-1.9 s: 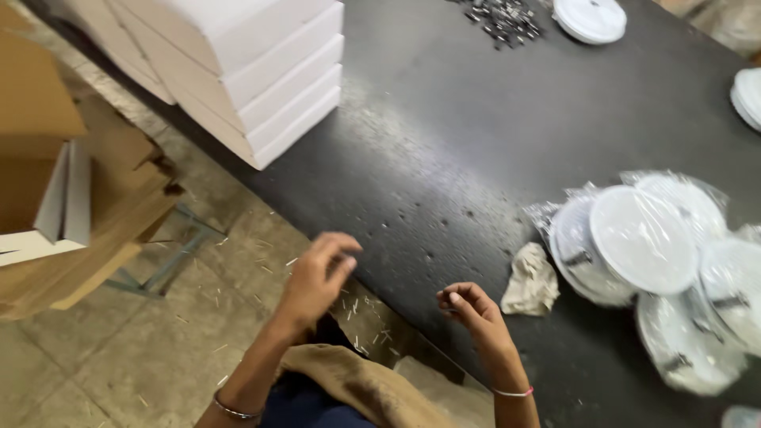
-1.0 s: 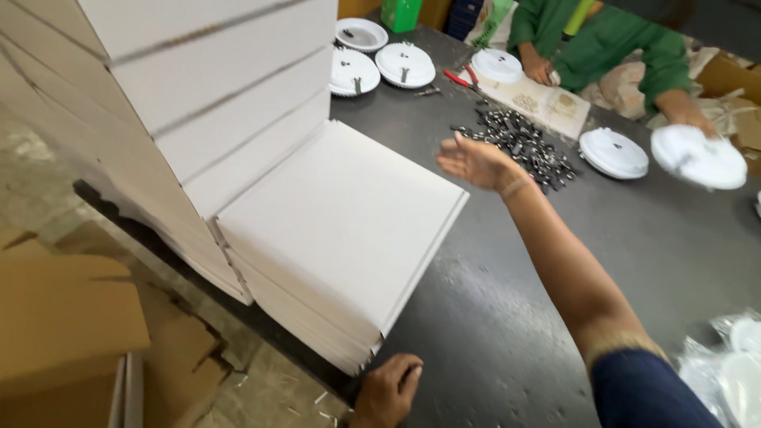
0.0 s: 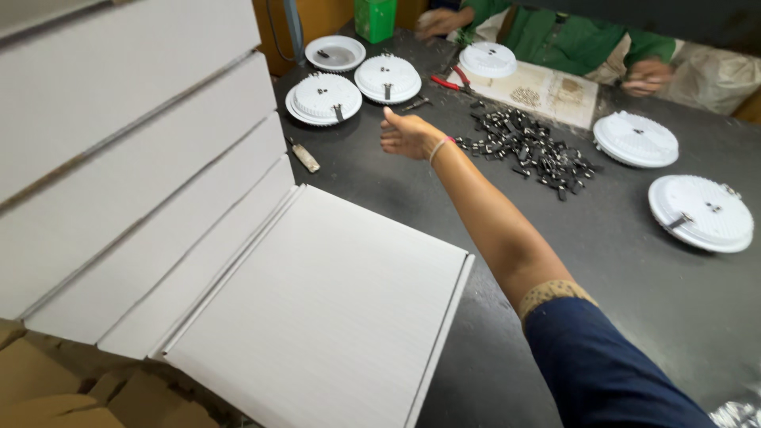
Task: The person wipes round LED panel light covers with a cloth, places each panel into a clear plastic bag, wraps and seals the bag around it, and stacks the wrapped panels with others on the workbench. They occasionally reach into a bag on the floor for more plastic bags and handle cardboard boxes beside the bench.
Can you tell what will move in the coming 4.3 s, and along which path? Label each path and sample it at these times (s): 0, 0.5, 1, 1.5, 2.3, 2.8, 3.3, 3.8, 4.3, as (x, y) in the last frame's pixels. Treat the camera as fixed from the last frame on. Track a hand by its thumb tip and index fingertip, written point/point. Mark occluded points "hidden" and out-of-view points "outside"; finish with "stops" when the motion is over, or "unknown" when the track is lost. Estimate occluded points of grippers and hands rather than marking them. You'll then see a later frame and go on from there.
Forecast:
round white LED panel: (388, 76) (388, 76) (423, 138) (528, 232) (683, 396) stops
round white LED panel: (388, 88) (388, 88) (422, 150) (516, 240) (615, 356) stops
round white LED panel: (323, 96) (323, 96) (323, 96) (323, 96) (323, 96) (456, 182) (471, 196) (547, 235) (539, 249)
round white LED panel: (323, 109) (323, 109) (323, 109) (323, 109) (323, 109) (323, 109) (323, 109) (440, 184) (453, 203)
right hand: (378, 101)/(374, 123) (391, 115)/(392, 129) (429, 144)/(460, 159) (531, 232)/(543, 218) (624, 291)/(647, 267) (471, 191)/(497, 192) (482, 205)/(484, 203) (579, 269)/(575, 250) (642, 302)/(651, 303)

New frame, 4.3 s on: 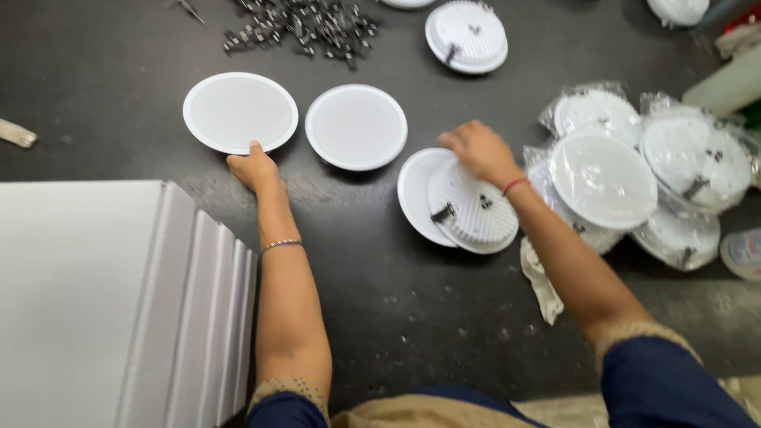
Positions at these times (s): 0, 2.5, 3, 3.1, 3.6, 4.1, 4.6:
round white LED panel: (476, 206) (506, 329) stops
round white LED panel: (240, 113) hidden (333, 228) stops
off-white wiping cloth: (541, 283) outside outside outside outside outside (644, 351)
white plastic bottle with red print: (744, 253) outside outside outside outside outside outside
right hand: (442, 138)/(452, 136) outside outside outside outside outside (578, 293)/(569, 278)

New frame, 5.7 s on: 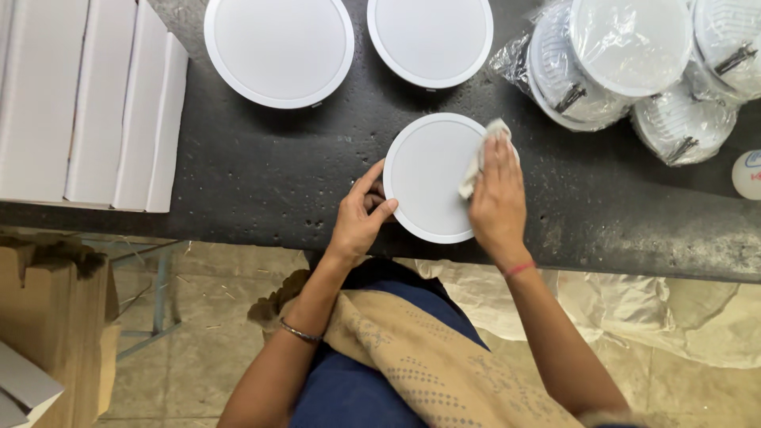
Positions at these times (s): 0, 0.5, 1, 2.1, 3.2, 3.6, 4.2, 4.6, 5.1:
round white LED panel: (445, 178) (445, 179) (504, 178) (540, 182) stops
round white LED panel: (278, 40) (278, 40) (278, 40) (297, 110) (298, 111) (263, 90) stops
off-white wiping cloth: (483, 157) (482, 192) (453, 207) (251, 66) (286, 198) (433, 131) outside (444, 33) (476, 6)
left hand: (397, 203)/(385, 161) (391, 195)/(385, 159) (438, 195)/(434, 156) (261, 156)/(242, 122) (258, 151)/(234, 116) (328, 121)/(298, 81) (393, 64)/(368, 27) (396, 67)/(381, 36) (397, 63)/(383, 32)
right hand: (478, 172)/(488, 134) (487, 211)/(464, 184) (478, 227)/(456, 197) (288, 115)/(244, 67) (326, 214)/(291, 198) (447, 136)/(432, 100) (445, 10)/outside (439, 63)/(423, 18) (473, 22)/outside

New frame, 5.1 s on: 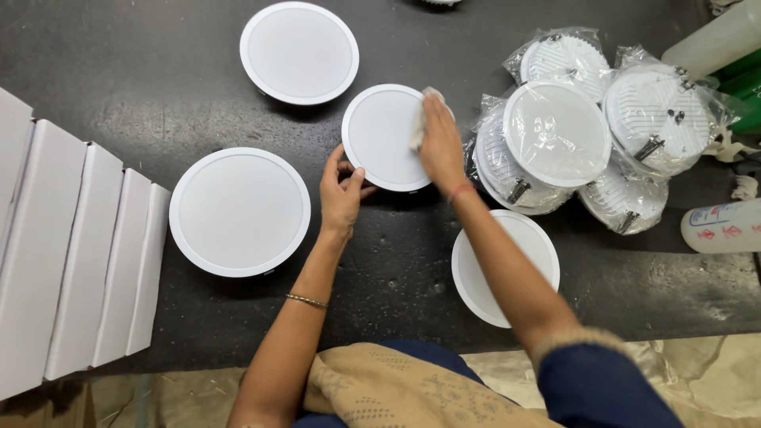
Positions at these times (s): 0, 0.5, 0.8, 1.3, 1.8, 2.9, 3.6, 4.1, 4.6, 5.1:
round white LED panel: (395, 137) (422, 103) stops
round white LED panel: (298, 52) (298, 52) (301, 55) (352, 164) (378, 231) (374, 210) (384, 201) stops
off-white wiping cloth: (427, 117) (416, 198) (412, 216) (421, 214) (341, 221) (386, 309) (614, 266) stops
white woven sack with orange print: hidden hidden hidden hidden hidden hidden (592, 412) (524, 357) (507, 411) outside
left hand: (363, 170)/(348, 144) (354, 118)/(336, 109) (317, 90)/(315, 98) (364, 206)/(357, 204) (342, 271)/(326, 240) (348, 253)/(323, 223) (444, 311)/(433, 287) (541, 384)/(542, 367) (514, 401)/(549, 397) outside
right hand: (426, 129)/(422, 95) (428, 202)/(412, 180) (425, 218)/(408, 196) (432, 220)/(420, 197) (358, 254)/(334, 219) (400, 336)/(379, 311) (678, 319)/(686, 300) (534, 399)/(526, 405) (505, 405)/(500, 400) (522, 390)/(520, 385)

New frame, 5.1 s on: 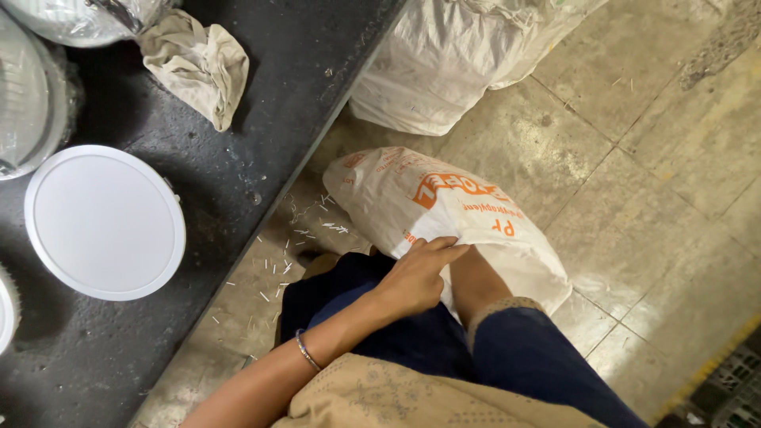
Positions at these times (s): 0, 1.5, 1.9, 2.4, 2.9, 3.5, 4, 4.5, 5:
round white LED panel: (105, 222) (105, 222) (105, 222) (105, 222) (105, 222) (105, 222) (91, 216) (191, 261) (213, 256)
white woven sack with orange print: (449, 226) (377, 208) (377, 208) (377, 208) (377, 208) (377, 208) (377, 208) (377, 208) hidden
clear plastic bag: hidden (155, 332) (129, 374) (96, 357) (101, 359) (83, 388) (107, 368) (107, 389) (109, 335)
left hand: (428, 276)/(460, 246) (49, 383)/(79, 368) outside (84, 388)/(79, 378) (83, 391)/(64, 409) (164, 329)/(50, 373) (162, 313)/(135, 304) (130, 331)/(110, 316) (181, 246)/(136, 236)
right hand: (417, 188)/(419, 183) (218, 237)/(207, 207) (163, 280)/(163, 272) (119, 380)/(69, 328) (184, 331)/(73, 315) (197, 307)/(156, 296) (163, 177)/(122, 187) (203, 173)/(202, 187) (228, 166)/(225, 178)

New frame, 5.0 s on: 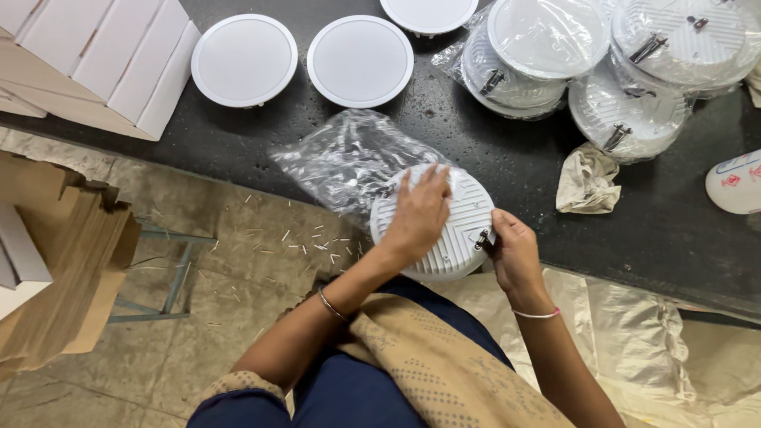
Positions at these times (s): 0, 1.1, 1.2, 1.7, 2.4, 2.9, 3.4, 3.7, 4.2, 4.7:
round white LED panel: (433, 221) (481, 200) (490, 197) (469, 201) (433, 180) (404, 187) (375, 160) (369, 152) (344, 148) (348, 150)
clear plastic bag: (354, 166) (472, 145) (483, 145) (431, 181) (442, 195) (416, 167) (382, 142) (380, 143) (360, 142) (354, 149)
left hand: (447, 202)/(444, 169) (485, 212)/(483, 198) (477, 209)/(477, 195) (501, 227)/(517, 215) (417, 215)/(440, 186) (395, 150)/(395, 138) (369, 96)/(368, 91) (374, 87)/(369, 77) (385, 128)/(381, 101) (360, 104)/(369, 101)
right hand: (501, 211)/(486, 210) (533, 231)/(527, 214) (541, 231)/(537, 213) (529, 230)/(522, 213) (490, 200)/(478, 190) (461, 149)/(447, 144) (412, 112)/(417, 130) (405, 110)/(398, 129) (389, 127)/(383, 130) (392, 112)/(388, 137)

